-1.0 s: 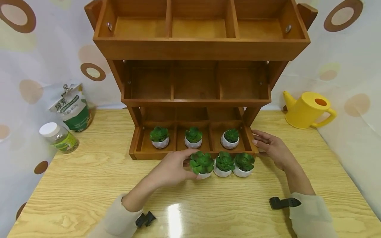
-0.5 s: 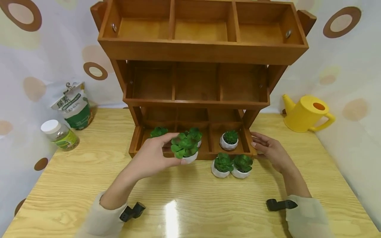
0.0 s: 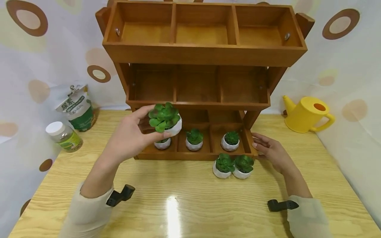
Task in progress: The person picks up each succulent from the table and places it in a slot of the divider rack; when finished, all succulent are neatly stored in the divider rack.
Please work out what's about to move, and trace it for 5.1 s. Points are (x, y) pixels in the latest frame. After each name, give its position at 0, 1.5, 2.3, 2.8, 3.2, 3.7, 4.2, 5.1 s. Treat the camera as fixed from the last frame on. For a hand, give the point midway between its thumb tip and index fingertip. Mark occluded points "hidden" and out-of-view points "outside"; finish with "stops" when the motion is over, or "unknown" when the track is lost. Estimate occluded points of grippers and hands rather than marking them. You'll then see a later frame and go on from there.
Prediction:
leafy succulent in white pot: (166, 120) (155, 83) (152, 89) stops
green succulent in white pot: (224, 166) (224, 166) (224, 166) (224, 166) (224, 166) (225, 167) (226, 172) (226, 178)
left hand: (172, 121) (162, 86) (160, 84) (197, 133) (221, 154) (232, 161) (230, 167) (228, 175)

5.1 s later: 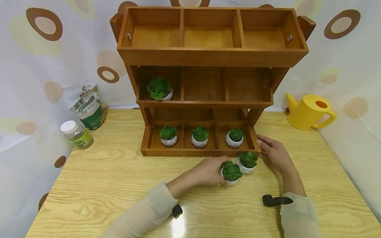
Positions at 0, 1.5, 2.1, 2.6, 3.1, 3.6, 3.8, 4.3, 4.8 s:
green succulent in white pot: (231, 173) (205, 87) (209, 86) (210, 88) stops
left hand: (233, 171) (208, 86) (214, 87) (214, 89) (214, 87) (226, 119) (234, 136) (247, 161) (252, 162)

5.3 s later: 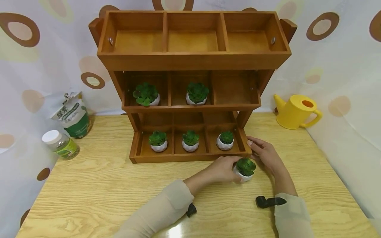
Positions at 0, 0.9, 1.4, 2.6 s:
green succulent in white pot: (245, 170) (250, 140) (241, 93) (242, 93)
left hand: (247, 168) (250, 139) (244, 96) (242, 96)

